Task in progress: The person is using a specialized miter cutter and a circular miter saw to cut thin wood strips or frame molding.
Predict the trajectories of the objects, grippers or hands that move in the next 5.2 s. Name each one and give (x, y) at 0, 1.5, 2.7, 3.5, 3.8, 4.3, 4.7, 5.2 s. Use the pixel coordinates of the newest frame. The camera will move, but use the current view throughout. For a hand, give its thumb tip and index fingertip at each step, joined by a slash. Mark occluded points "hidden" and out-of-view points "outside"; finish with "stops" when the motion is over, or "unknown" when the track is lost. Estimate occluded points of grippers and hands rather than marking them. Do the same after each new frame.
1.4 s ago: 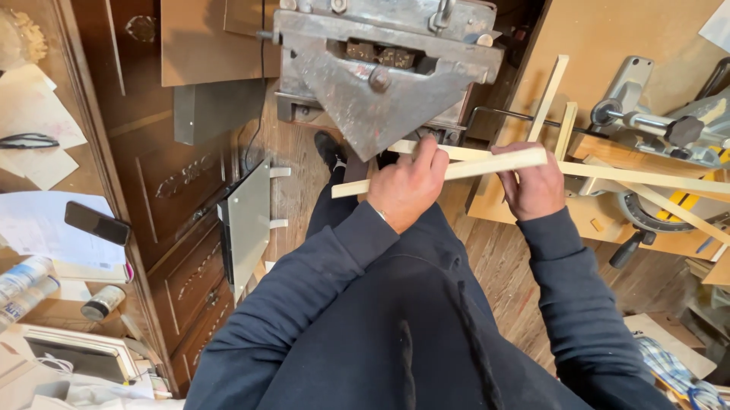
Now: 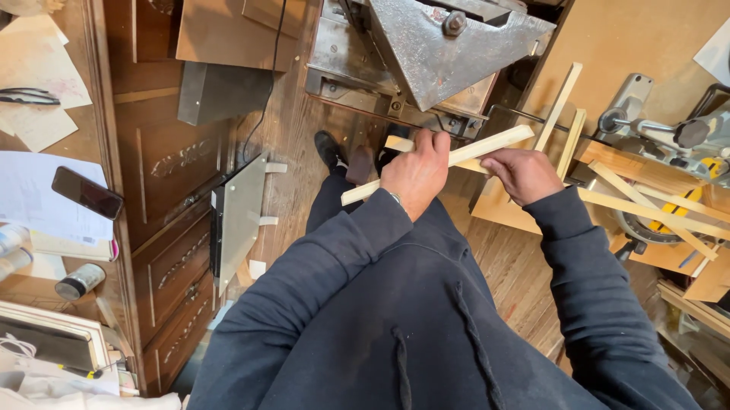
short mitered wood strip: (439, 163) (241, 28) (200, 353) (313, 43) (316, 49) (325, 53) (311, 47) (315, 45)
long thin wood strip: (570, 192) (496, 109) (473, 101) (500, 104) (490, 102) (441, 93) (410, 86) (409, 89)
left hand: (437, 149)/(433, 146) (237, 27)/(246, 21) outside (336, 59)/(343, 50) (338, 61)/(345, 54) (256, 40)/(247, 22) (220, 27)/(216, 10) (227, 21)/(227, 9)
right hand: (486, 165)/(486, 159) (483, 118)/(477, 108) (473, 113)/(479, 116) (474, 109)/(473, 101) (427, 117)/(423, 96) (358, 81)/(350, 55) (348, 76)/(337, 56) (339, 69)/(328, 49)

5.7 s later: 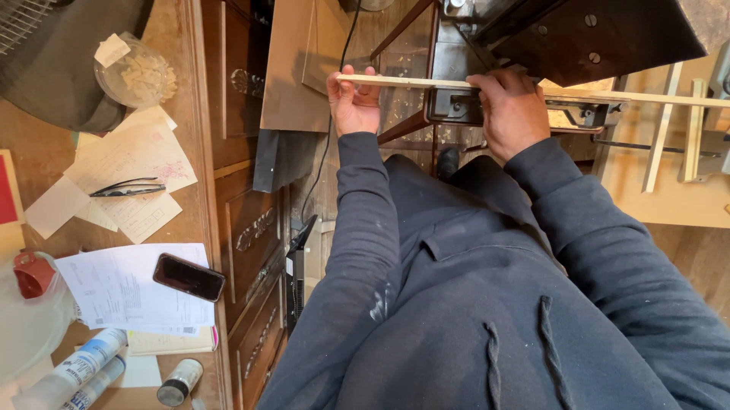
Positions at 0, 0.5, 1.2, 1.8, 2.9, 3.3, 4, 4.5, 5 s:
short mitered wood strip: (443, 84) (446, 83) (445, 97) (442, 103) (407, 101) (398, 102) (426, 101) (429, 97) (415, 97)
long thin wood strip: (576, 95) (578, 92) (574, 102) (548, 102) (689, 92) (674, 97) (638, 100) (656, 91) (664, 93)
left hand: (343, 86)/(339, 77) (334, 81)/(328, 76) outside (539, 403)/outside (449, 89)/(460, 79) (455, 93)/(456, 91) (464, 98)/(468, 89) (452, 97)/(462, 90) (447, 100)/(468, 94)
right hand: (485, 99)/(472, 81) (486, 98)/(473, 79) (484, 111)/(475, 90) (487, 116)/(478, 97) (489, 118)/(481, 97) (491, 117)/(486, 95) (603, 149)/(598, 134) (606, 117)/(605, 94) (485, 139)/(493, 98)

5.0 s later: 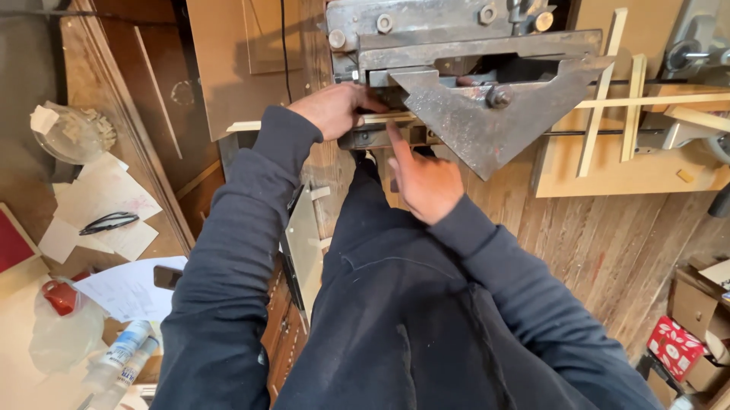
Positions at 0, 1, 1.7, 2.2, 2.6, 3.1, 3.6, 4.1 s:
short mitered wood strip: (325, 121) (321, 116) (313, 119) (317, 121) (318, 122) (319, 121) (313, 117) (309, 117)
long thin wood strip: (584, 104) (551, 107) (532, 106) (543, 111) (556, 110) (559, 107) (546, 108) (544, 100)
left hand: (359, 121)/(384, 109) (365, 110)/(383, 102) (371, 112)/(386, 104) (370, 107)/(385, 104) (372, 108)/(387, 103) (375, 109)/(384, 100) stops
right hand: (393, 166)/(395, 125) (405, 192)/(411, 182) (465, 163)/(468, 152) (478, 106)/(478, 90) (489, 103)/(488, 86) (488, 113)/(486, 95) (456, 129)/(458, 108) (456, 122)/(459, 98)

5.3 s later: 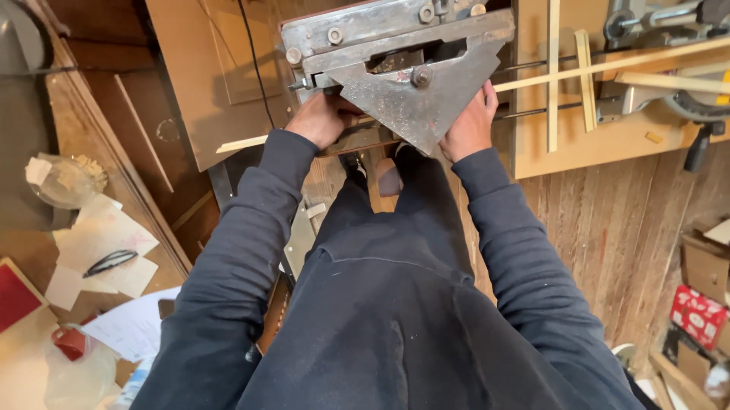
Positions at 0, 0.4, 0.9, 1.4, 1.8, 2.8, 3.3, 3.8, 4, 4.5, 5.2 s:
right hand: (429, 118)/(434, 90) (433, 111)/(437, 87) (429, 112)/(432, 88) (434, 113)/(433, 95) (433, 114)/(432, 96) (428, 115)/(434, 101) stops

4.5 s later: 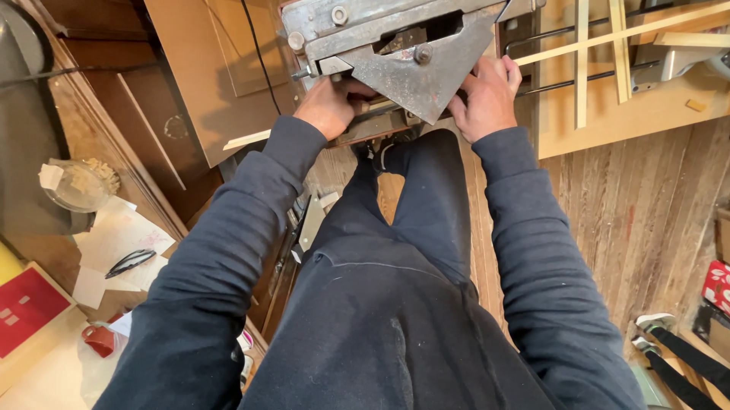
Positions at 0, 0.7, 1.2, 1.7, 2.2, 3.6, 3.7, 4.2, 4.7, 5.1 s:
long thin wood strip: (527, 60) (529, 65) (535, 44) (526, 50) stops
right hand: (448, 96)/(446, 82) (446, 96)/(447, 82) (445, 95)/(451, 81) (450, 88)/(448, 72) (448, 86)/(447, 67) stops

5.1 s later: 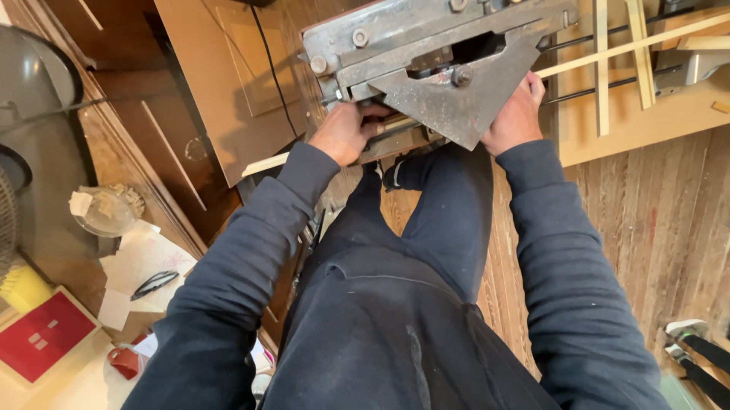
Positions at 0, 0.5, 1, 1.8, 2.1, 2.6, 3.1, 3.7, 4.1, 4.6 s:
long thin wood strip: (550, 72) (550, 73) (550, 71) (550, 69) (551, 70) (539, 77) (541, 74) (563, 73) (567, 68) (567, 68)
left hand: (379, 128)/(383, 112) (378, 128)/(380, 114) (377, 126)/(375, 112) (376, 127)/(375, 116) (375, 126)/(375, 116) (365, 142)/(359, 119) (363, 136)/(361, 124) (385, 123)/(383, 114) (386, 125)/(385, 115) (392, 123)/(393, 114)
right hand: (466, 112)/(470, 88) (465, 114)/(472, 88) (464, 112)/(471, 86) (469, 110)/(472, 93) (470, 112)/(474, 91) (445, 121)/(454, 106) (452, 118)/(464, 96) (487, 102)/(490, 86) stops

